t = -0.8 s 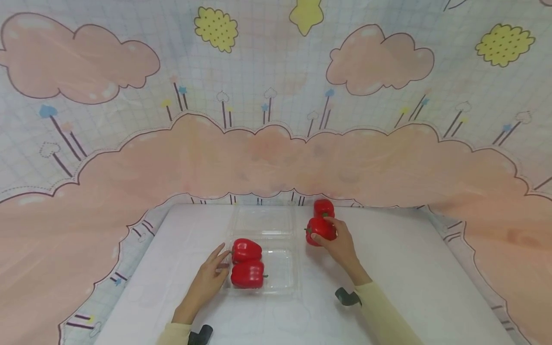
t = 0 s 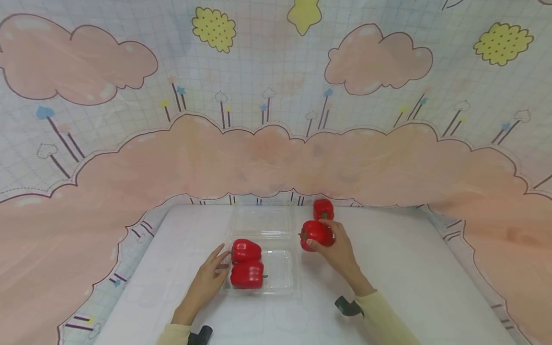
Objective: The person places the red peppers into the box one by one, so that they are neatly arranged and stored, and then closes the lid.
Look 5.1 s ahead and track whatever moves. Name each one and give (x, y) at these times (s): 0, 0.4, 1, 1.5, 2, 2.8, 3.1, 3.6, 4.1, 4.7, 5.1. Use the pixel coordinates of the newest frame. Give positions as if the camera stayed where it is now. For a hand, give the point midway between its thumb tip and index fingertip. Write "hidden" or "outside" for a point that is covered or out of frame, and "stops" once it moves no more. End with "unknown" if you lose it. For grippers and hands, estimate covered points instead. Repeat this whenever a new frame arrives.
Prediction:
red bell pepper: (317, 236) (310, 240) (301, 246) (295, 250) (287, 249) (278, 245) (277, 245) (278, 246) (278, 247) stops
right hand: (309, 233) (304, 236) (296, 241) (287, 246) (280, 244) (267, 243) (266, 244) (268, 244) (268, 245) stops

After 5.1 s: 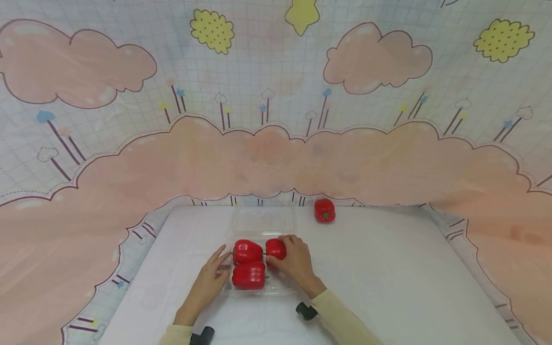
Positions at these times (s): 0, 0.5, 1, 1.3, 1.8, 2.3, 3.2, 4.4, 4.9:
right hand: (268, 250) (268, 252) (269, 252) (270, 251) (274, 242) (280, 237) (295, 229) (319, 223) (324, 219)

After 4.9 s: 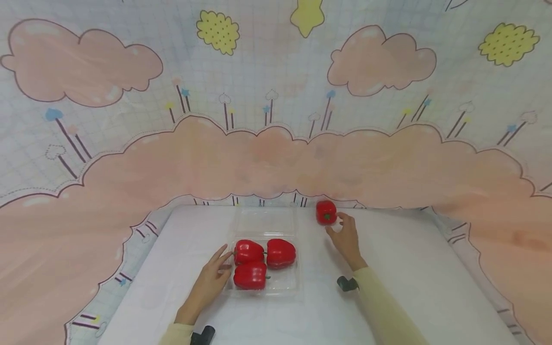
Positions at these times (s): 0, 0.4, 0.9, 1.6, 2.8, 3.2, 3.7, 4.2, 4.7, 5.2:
red bell pepper: (326, 213) (326, 213) (327, 211) (327, 210) (327, 212) (325, 213) (326, 215) (326, 215) (322, 218) (319, 224)
right hand: (326, 221) (325, 215) (323, 211) (323, 208) (322, 209) (321, 211) (321, 213) (320, 215) (316, 218) (313, 224)

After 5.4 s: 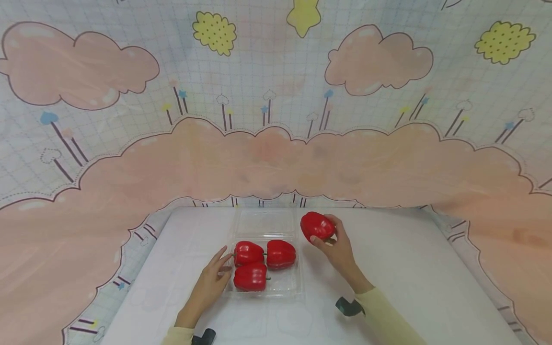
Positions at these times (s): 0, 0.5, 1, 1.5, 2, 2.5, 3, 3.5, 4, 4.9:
red bell pepper: (317, 227) (315, 235) (309, 242) (303, 249) (297, 256) (291, 261) (284, 267) (283, 271) (282, 275) (280, 277)
right hand: (312, 227) (309, 235) (304, 243) (297, 249) (291, 256) (287, 257) (279, 265) (278, 270) (278, 272) (274, 276)

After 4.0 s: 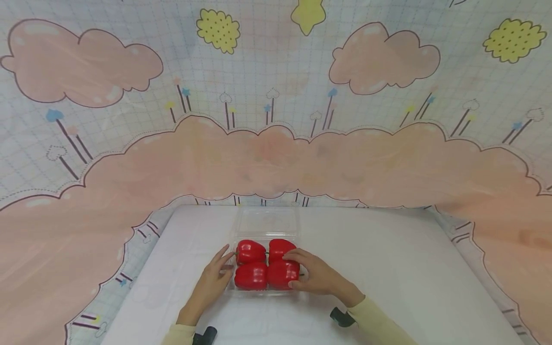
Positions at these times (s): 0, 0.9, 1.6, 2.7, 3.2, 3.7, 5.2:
right hand: (280, 272) (276, 275) (281, 263) (294, 229) (295, 223) stops

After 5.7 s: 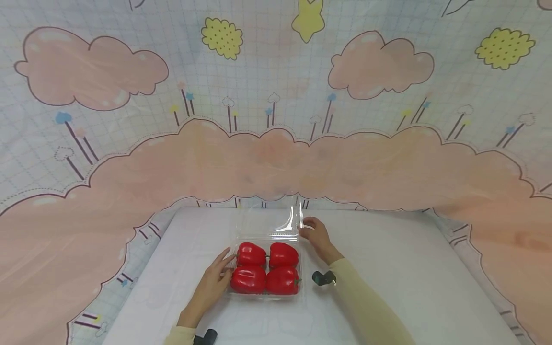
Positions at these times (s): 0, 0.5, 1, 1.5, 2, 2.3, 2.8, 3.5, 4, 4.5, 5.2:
clear plastic box with hinged lid: (268, 218) (269, 214) (269, 212) (269, 214) (269, 215) (269, 216) (269, 218) (268, 219) (268, 223) (266, 229) (266, 235)
left hand: (229, 262) (228, 261) (228, 262) (219, 246) (216, 223) (213, 211) (216, 200) (220, 205) (219, 212) (220, 222) (221, 233)
right hand: (295, 225) (295, 225) (295, 225) (294, 225) (296, 227) (295, 228) (295, 230) (300, 228) (303, 214) (297, 224) (297, 231)

